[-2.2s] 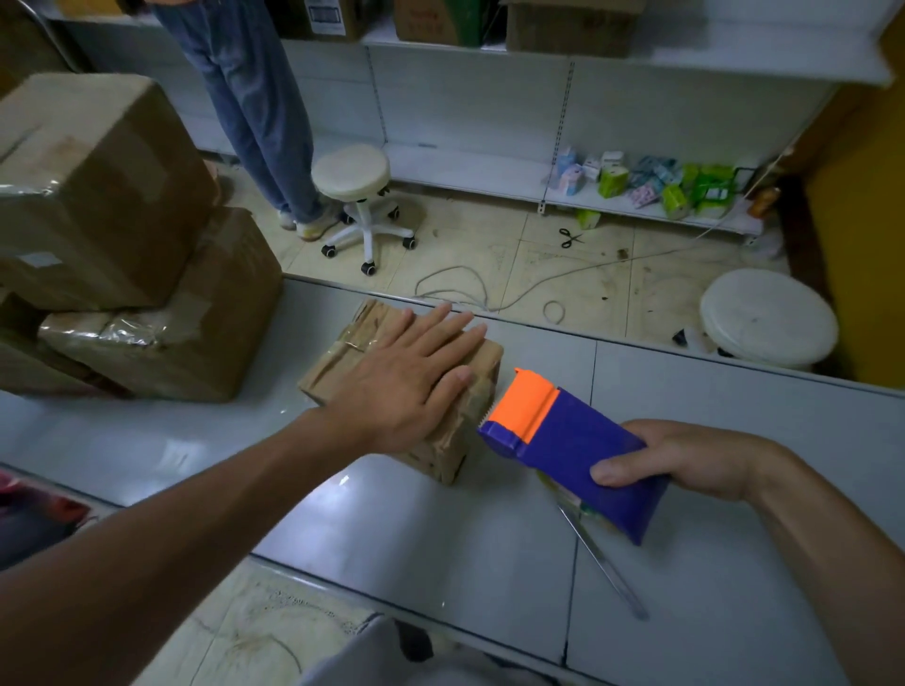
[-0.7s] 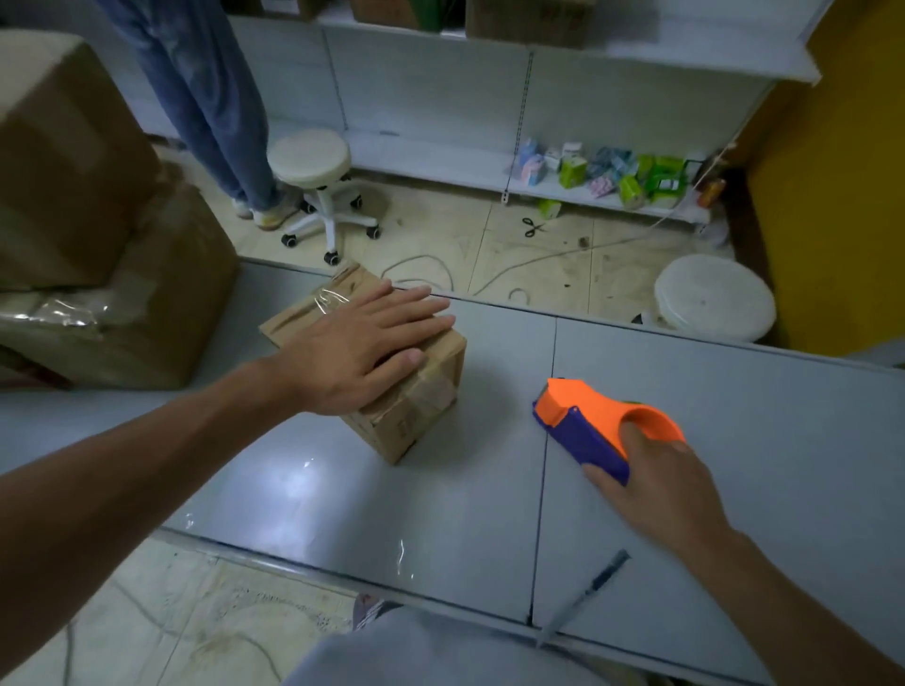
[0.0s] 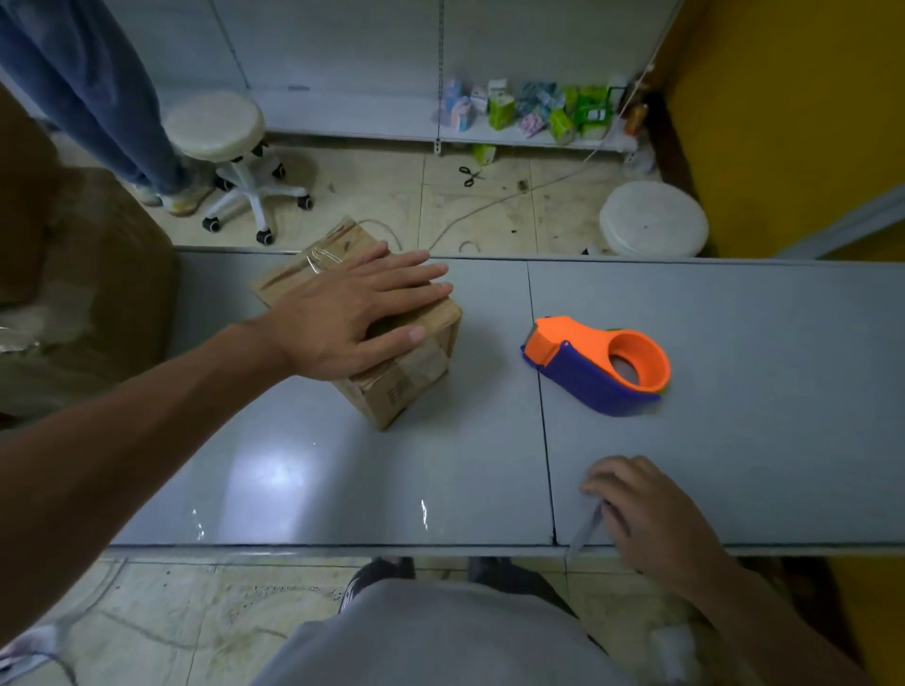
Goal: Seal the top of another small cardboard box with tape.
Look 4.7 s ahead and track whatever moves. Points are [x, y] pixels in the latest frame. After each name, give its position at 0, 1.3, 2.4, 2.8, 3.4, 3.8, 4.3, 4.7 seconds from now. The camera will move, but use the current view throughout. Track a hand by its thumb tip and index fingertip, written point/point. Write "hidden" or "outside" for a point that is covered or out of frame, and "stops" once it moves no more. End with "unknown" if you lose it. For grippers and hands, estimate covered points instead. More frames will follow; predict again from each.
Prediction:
small cardboard box: [363, 322] [416, 335] [403, 336] [412, 336] [402, 336] [408, 329] [408, 313] [467, 314]
ballpoint pen: [587, 526] [709, 468] [901, 463] stops
left hand: [422, 323]/[448, 279] [475, 354]/[506, 321] [439, 407]/[435, 287] [434, 262]/[398, 244] [416, 259]/[418, 267] [395, 226]/[391, 274] [433, 286]/[406, 223] [464, 301]/[445, 231]
right hand: [606, 512]/[587, 494] [703, 471]/[713, 461] [438, 345]/[439, 303] [406, 379]/[419, 323] [411, 384]/[413, 329] [427, 374]/[453, 292] [424, 364]/[455, 287] [583, 382]/[616, 365]

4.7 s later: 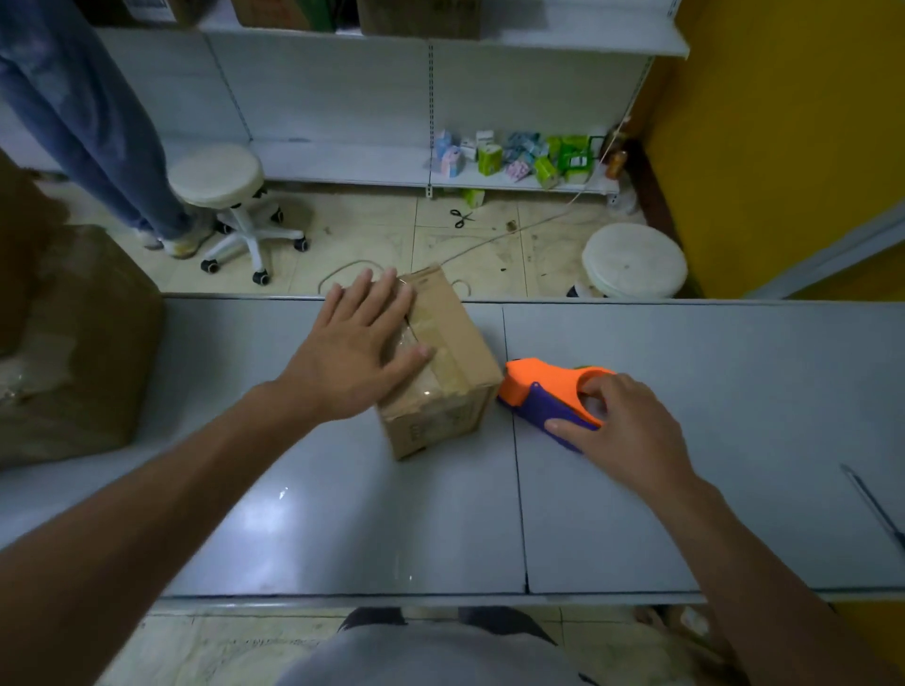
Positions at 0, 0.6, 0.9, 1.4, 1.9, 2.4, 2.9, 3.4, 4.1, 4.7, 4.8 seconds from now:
small cardboard box: [431, 361] [409, 383] [394, 377] stops
orange and blue tape dispenser: [561, 400] [576, 385] [566, 413] [401, 567] [351, 571] [457, 527] [567, 497] [581, 403] [557, 388] [544, 391] [544, 390]
left hand: [426, 349]/[412, 281] [456, 312]/[441, 267] [418, 281]/[463, 313] [346, 483]/[398, 480] [375, 472]/[387, 462] [410, 414]/[428, 415] [387, 320]/[398, 332] [367, 400]/[369, 390] [334, 410]/[322, 397] [337, 421]/[351, 414] [337, 419]/[358, 412]
right hand: [551, 424]/[583, 407] [567, 416]/[613, 414] [561, 469]/[550, 424] [464, 624]/[430, 561] [397, 612]/[377, 558] [531, 592]/[480, 535] [588, 521]/[554, 488] [590, 413]/[578, 402] [548, 395]/[554, 387] [544, 398]/[544, 393] [545, 400]/[543, 393]

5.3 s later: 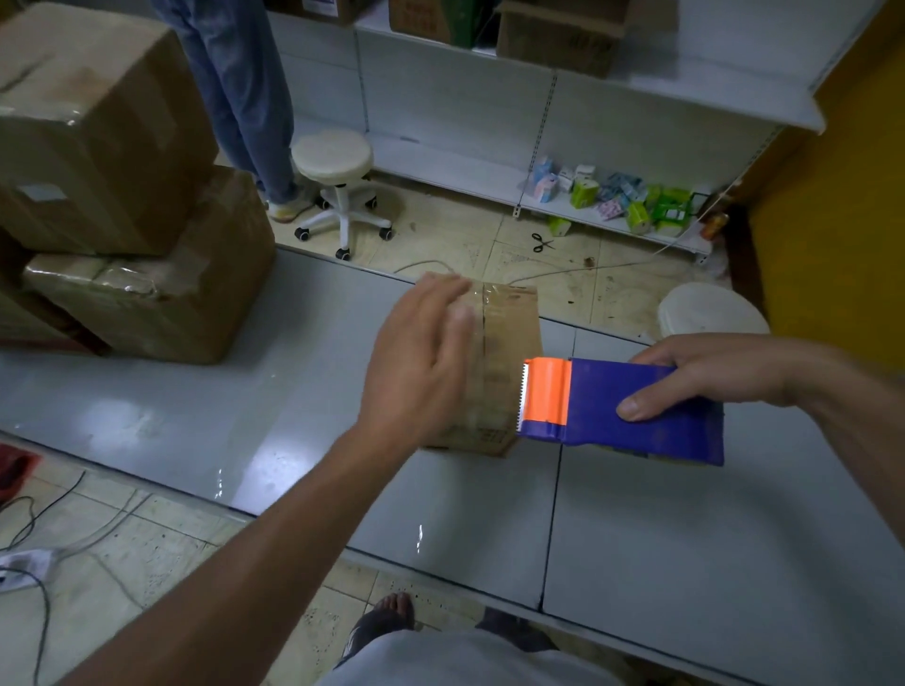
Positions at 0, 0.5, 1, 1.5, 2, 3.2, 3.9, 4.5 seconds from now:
orange and blue tape dispenser: [622, 409] [633, 425] [660, 434] [701, 446] [682, 427] [666, 473] [681, 481] [681, 481]
left hand: [458, 300]/[465, 272] [524, 344]/[520, 298] [522, 342]/[522, 299] [525, 343]/[525, 297] [532, 350]/[525, 297] [531, 345]/[525, 294] [481, 411]/[490, 344] [444, 356]/[431, 322]
right hand: [621, 416]/[613, 413] [644, 431]/[623, 431] [690, 447]/[649, 441] [714, 456]/[692, 457] [663, 425]/[679, 431] [652, 448]/[650, 454] [481, 399]/[496, 353] [533, 374]/[549, 346]

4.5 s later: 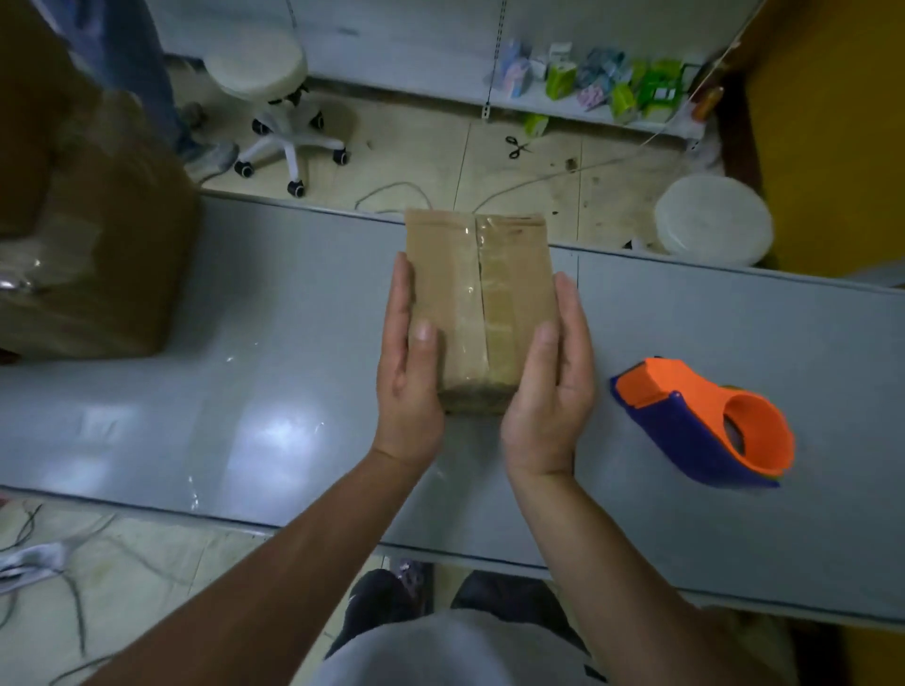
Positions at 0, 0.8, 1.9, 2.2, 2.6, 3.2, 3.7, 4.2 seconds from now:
small cardboard box: [478, 311] [489, 336] [489, 326] [489, 317] [470, 305] [471, 335] [472, 325] [498, 351]
left hand: [430, 320]/[408, 276] [488, 381]/[493, 319] [441, 405]/[408, 377] [444, 391]/[433, 373] [412, 283]/[418, 281] [452, 312]/[378, 236] [451, 235]/[435, 165] [524, 324]/[551, 253]
right hand: [546, 330]/[561, 289] [527, 376]/[535, 317] [547, 374]/[592, 382] [551, 359]/[582, 376] [473, 398]/[514, 415] [525, 317]/[601, 239] [530, 335]/[564, 357] [705, 444]/[746, 442]

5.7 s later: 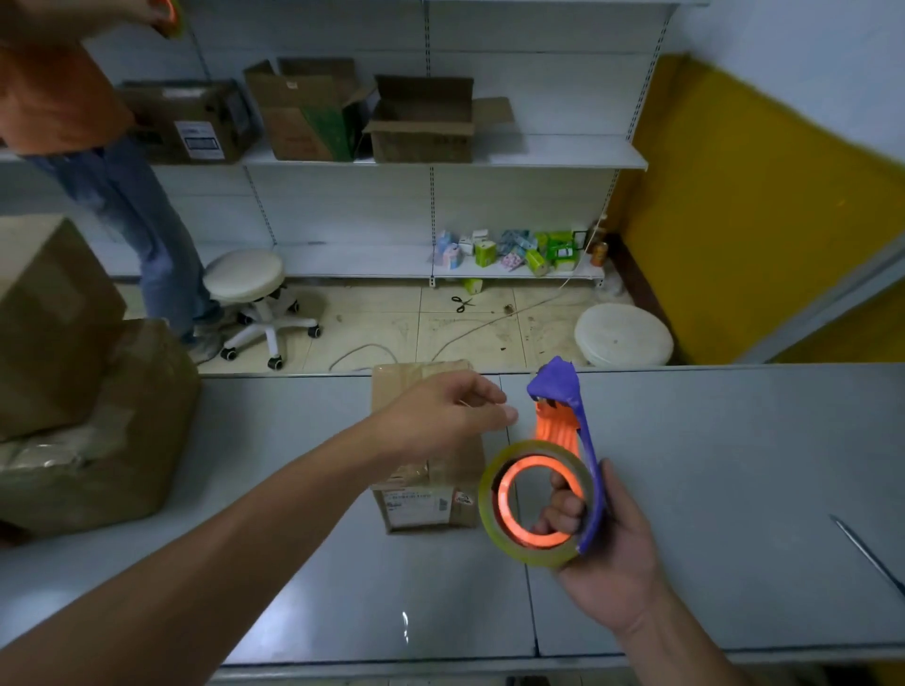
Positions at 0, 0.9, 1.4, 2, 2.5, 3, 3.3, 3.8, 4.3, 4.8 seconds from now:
orange and blue tape dispenser: [549, 467] [530, 462] [530, 481] [520, 468] [510, 488] [535, 461] [513, 477] [567, 479] [585, 469] [580, 478]
left hand: [517, 409]/[508, 403] [482, 415]/[479, 419] [450, 432]/[450, 436] [420, 417]/[429, 421] [392, 379]/[395, 396] [340, 429]/[351, 445] [319, 435]/[329, 448] [285, 442]/[289, 457] [308, 454]/[314, 465] [350, 465]/[359, 482]
right hand: [579, 450]/[526, 461] [574, 497]/[522, 497] [582, 525]/[530, 512] [580, 500]/[536, 490] [543, 516]/[530, 505] [552, 475]/[559, 472] [535, 486]/[549, 483] [582, 495]/[590, 487] [601, 484]/[598, 476] [591, 492]/[591, 489]

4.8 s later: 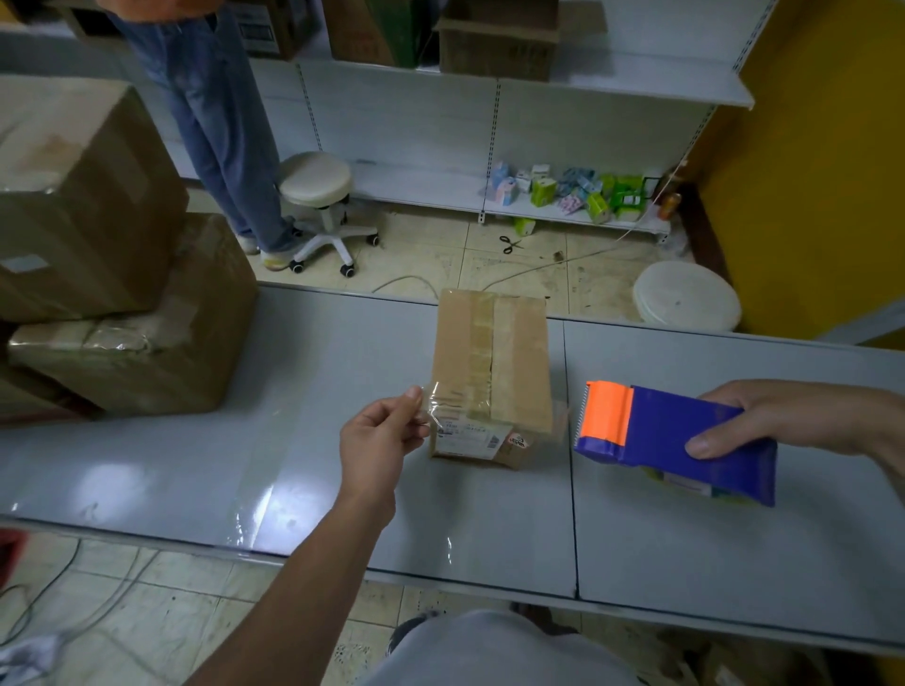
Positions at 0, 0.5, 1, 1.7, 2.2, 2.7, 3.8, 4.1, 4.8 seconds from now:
small cardboard box: [491, 375] [491, 375] [496, 375] [499, 373] [502, 375] [504, 372] [494, 369] [496, 380] [507, 383]
orange and blue tape dispenser: [676, 440] [683, 440] [659, 446] [701, 417] [679, 444] [676, 429] [696, 449] stops
left hand: [415, 391]/[423, 409] [448, 318]/[446, 298] [563, 373]/[549, 314] [558, 370]/[551, 317] [565, 360]/[557, 313] [520, 390]/[518, 333] [470, 374]/[438, 327] [487, 425]/[483, 346] [472, 372]/[462, 345]
right hand: [690, 457]/[673, 452] [709, 458]/[688, 454] [701, 456]/[684, 456] [676, 429]/[703, 410] [678, 477]/[718, 475] [648, 408]/[649, 383] [543, 389]/[563, 352] [507, 430]/[540, 361] [546, 415]/[584, 380]

